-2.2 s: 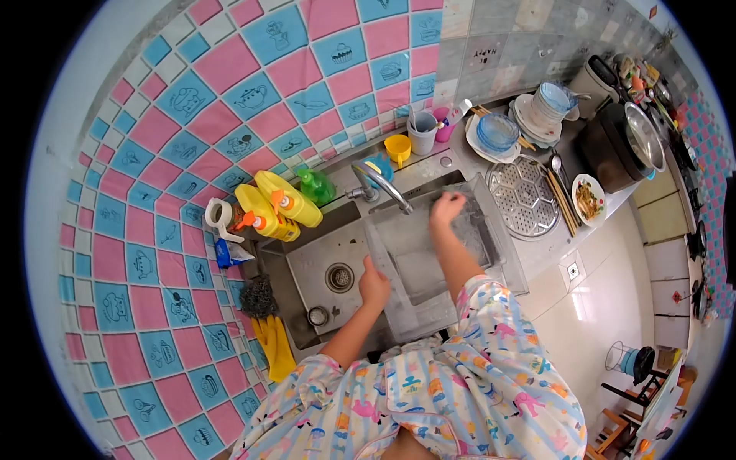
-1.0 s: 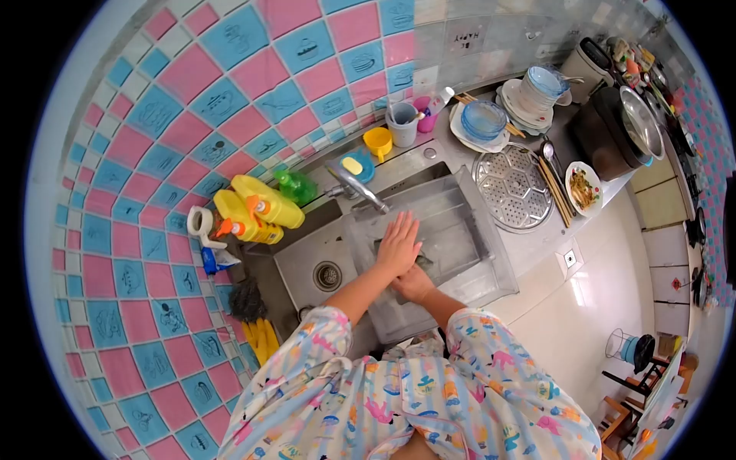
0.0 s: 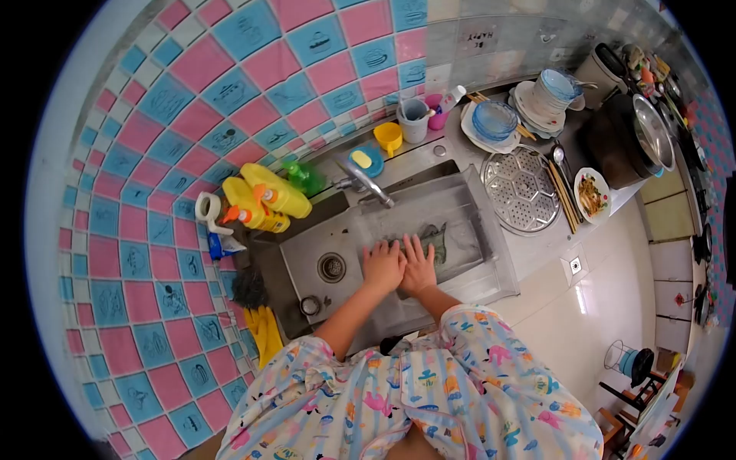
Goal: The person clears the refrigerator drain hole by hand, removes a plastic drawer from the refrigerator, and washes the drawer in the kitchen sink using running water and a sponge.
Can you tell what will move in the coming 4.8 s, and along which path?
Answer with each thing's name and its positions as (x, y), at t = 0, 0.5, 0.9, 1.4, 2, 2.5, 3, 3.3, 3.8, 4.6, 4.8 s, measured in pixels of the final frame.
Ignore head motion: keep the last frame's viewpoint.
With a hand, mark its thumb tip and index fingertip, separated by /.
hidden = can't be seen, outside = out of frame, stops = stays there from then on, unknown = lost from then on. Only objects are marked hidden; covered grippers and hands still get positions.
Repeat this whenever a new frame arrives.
clear plastic refrigerator drawer: (435, 246) (427, 254) (428, 252) (428, 249) (429, 249) (428, 253) (427, 255) (428, 253) (427, 258) (414, 271) (414, 272)
gray-green scouring cloth: (428, 243) (430, 259) (405, 247) (426, 214) (412, 221) (371, 250) (407, 313) (470, 290) (415, 244) (402, 236) (408, 236)
left hand: (402, 261)/(395, 243) (370, 277)/(358, 244) (372, 275)/(358, 244) (368, 276)/(354, 246) (366, 270)/(350, 247) (367, 261)/(351, 248) (366, 270)/(348, 248) (370, 270)/(355, 250) (374, 285)/(362, 255) (359, 311)/(341, 282) (357, 309)/(337, 282)
right hand: (396, 268)/(399, 246) (437, 275)/(434, 261) (386, 276)/(375, 260) (423, 229)/(419, 212) (386, 227)/(395, 212) (369, 257)/(364, 254) (404, 317)/(409, 313) (467, 287)/(473, 284) (425, 255)/(420, 241) (404, 237)/(410, 225) (397, 241)/(409, 222)

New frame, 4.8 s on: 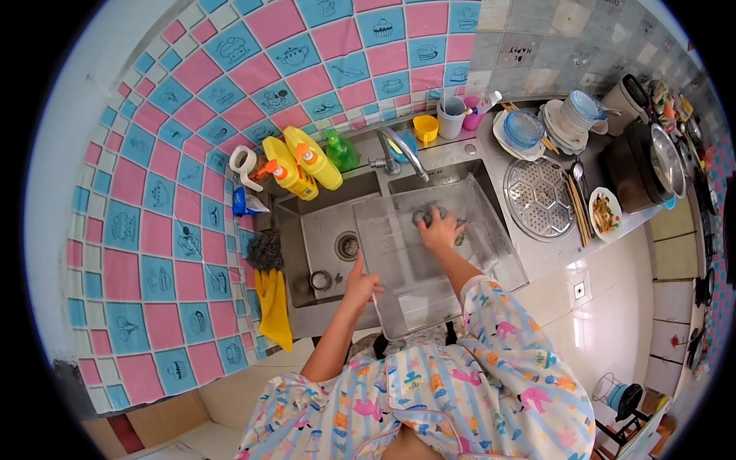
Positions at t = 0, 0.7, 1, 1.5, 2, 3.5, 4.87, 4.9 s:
clear plastic refrigerator drawer: (435, 253) (435, 254) (432, 256) (430, 256) (430, 256) (490, 259) (492, 243) (493, 243)
gray-green scouring cloth: (432, 220) (420, 242) (406, 247) (420, 246) (479, 246) (588, 249) (441, 249) (444, 251)
left hand: (376, 278)/(359, 251) (375, 280)/(358, 253) (375, 281)/(358, 253) (373, 283)/(356, 255) (377, 280)/(358, 252) (422, 275)/(438, 279) (422, 258)/(435, 264) (422, 257)/(434, 263)
right hand: (421, 223)/(435, 208) (418, 251)/(421, 236) (397, 251)/(408, 245) (418, 245)/(423, 244) (474, 253)/(482, 237) (594, 258)/(596, 240) (445, 267)/(461, 240) (445, 269)/(466, 244)

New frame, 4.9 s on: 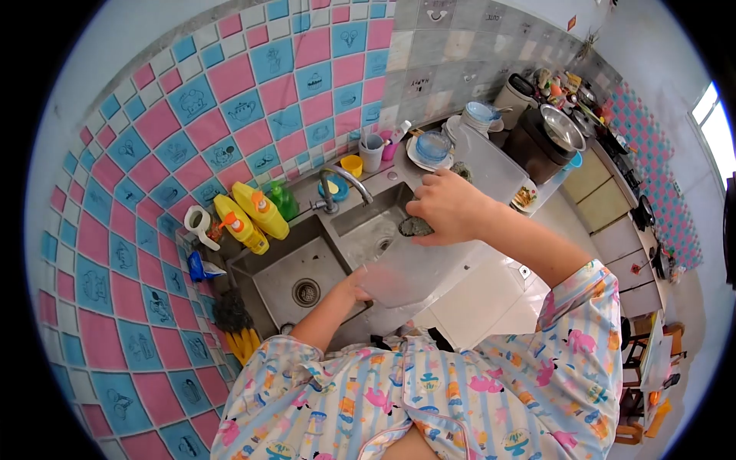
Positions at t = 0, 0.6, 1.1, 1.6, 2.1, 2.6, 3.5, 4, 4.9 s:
clear plastic refrigerator drawer: (443, 224) (467, 215) (480, 219) (452, 191) (410, 226) (382, 243) (388, 243) (379, 233) (380, 226)
gray-green scouring cloth: (416, 225) (482, 183) (507, 183) (499, 193) (472, 250) (430, 293) (376, 263) (365, 260) (366, 258)
left hand: (384, 267)/(396, 269) (369, 237)/(382, 244) (382, 262)/(390, 265) (380, 253)/(386, 266) (343, 255)/(332, 258) (322, 246)/(306, 244) (329, 249)/(314, 239) (314, 220)/(308, 216) (312, 192)/(312, 197)
right hand: (422, 238)/(430, 215) (472, 202)/(488, 189) (485, 178)/(497, 188) (487, 163)/(487, 171) (476, 215)/(465, 224) (439, 259)/(425, 266) (375, 269)/(375, 247) (352, 253)/(352, 238) (355, 251)/(354, 236)

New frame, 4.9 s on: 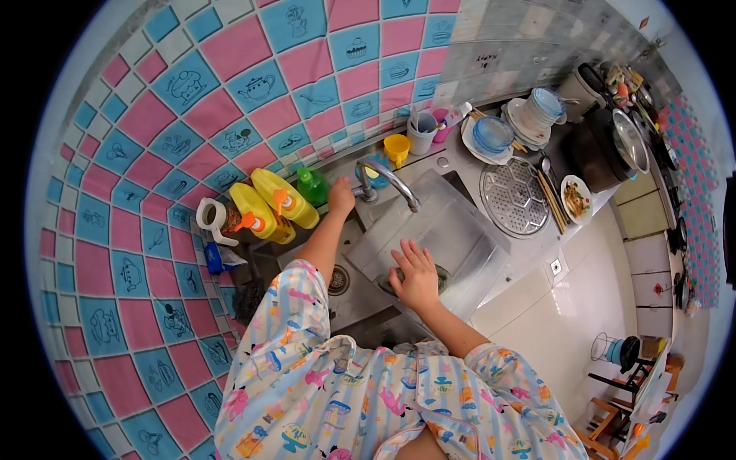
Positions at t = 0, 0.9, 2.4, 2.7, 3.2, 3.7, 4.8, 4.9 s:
clear plastic refrigerator drawer: (428, 244) (428, 255) (431, 269) (432, 270) (431, 264) stops
gray-green scouring cloth: (407, 279) (453, 247) (475, 244) (463, 238) (408, 239) (427, 234) (383, 253) (406, 253)
left hand: (347, 178)/(347, 182) (360, 282)/(361, 282) (355, 266)/(379, 265) (357, 263)/(381, 260) (370, 260)/(375, 255) (386, 274)/(362, 255) stops
right hand: (395, 270)/(396, 252) (464, 219)/(474, 214) (489, 238)/(497, 240) (463, 236)/(472, 230) (391, 266)/(382, 244) (394, 253)/(394, 233) (396, 266)/(384, 250) (424, 266)/(413, 250)

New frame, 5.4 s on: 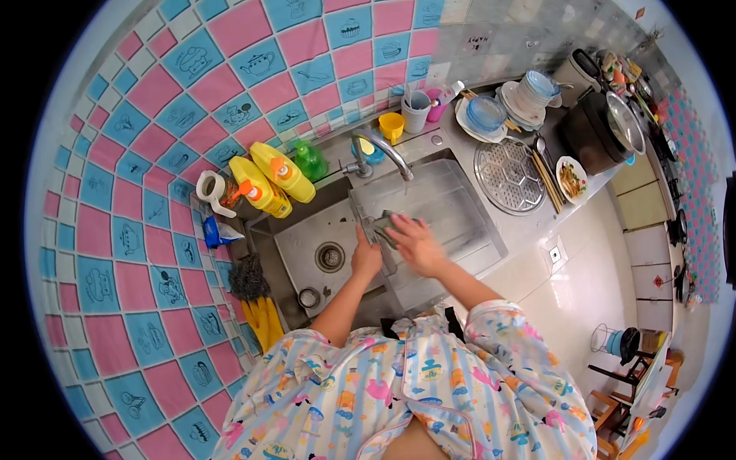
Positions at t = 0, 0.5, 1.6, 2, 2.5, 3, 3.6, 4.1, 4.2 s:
clear plastic refrigerator drawer: (428, 230) (429, 232) (424, 235) (426, 237) (427, 242) (423, 250) (418, 249) (422, 247) (423, 249)
gray-green scouring cloth: (388, 229) (398, 217) (376, 233) (471, 216) (402, 267) (461, 265) (482, 256) (422, 242) (417, 244)
left hand: (375, 244)/(355, 224) (376, 244)/(357, 229) (367, 231)/(355, 220) (368, 233)/(353, 212) (358, 228)/(347, 207) (360, 232)/(348, 208) (358, 231)/(345, 209) (358, 225)/(344, 208) (369, 222)/(353, 205)
right hand: (401, 248)/(389, 230) (405, 235)/(403, 220) (373, 255)/(370, 250) (470, 235)/(468, 221) (397, 291)/(389, 275) (459, 289)/(454, 275) (476, 277)/(475, 264) (404, 255)/(399, 236) (401, 259)/(393, 242)

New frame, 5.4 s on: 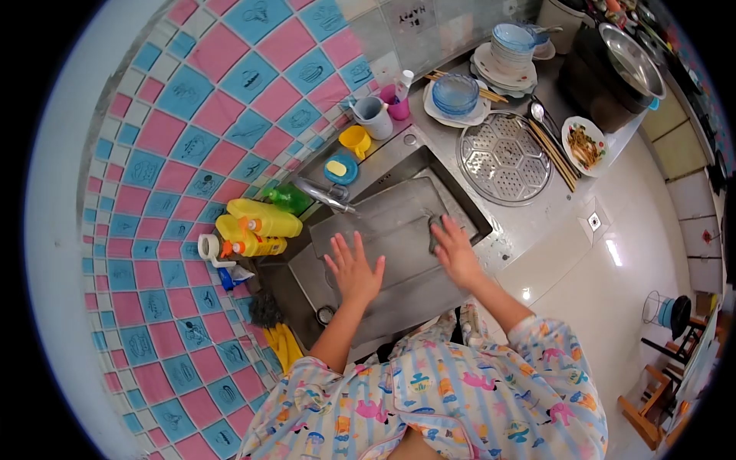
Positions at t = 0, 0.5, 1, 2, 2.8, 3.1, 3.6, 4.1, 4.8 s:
clear plastic refrigerator drawer: (385, 259) (391, 253) (401, 258) (384, 275) (393, 272) (403, 279) (406, 276) (424, 278) (438, 281)
gray-green scouring cloth: (437, 231) (398, 201) (439, 205) (456, 276) (468, 279) (486, 255) (458, 209) (435, 196) (470, 200)
left hand: (381, 259)/(354, 234) (376, 258)/(353, 234) (375, 254)/(353, 232) (338, 254)/(311, 226) (330, 255)/(323, 239) (345, 298)/(335, 282) (370, 340)/(352, 331) (413, 347)/(388, 347) (399, 314)/(394, 313)
right hand: (437, 248)/(436, 229) (379, 205)/(373, 189) (446, 208)/(439, 204) (455, 282)/(462, 269) (461, 286)/(477, 277) (475, 264)/(492, 250) (461, 223)/(462, 204) (443, 204)/(439, 190) (465, 210)/(476, 206)

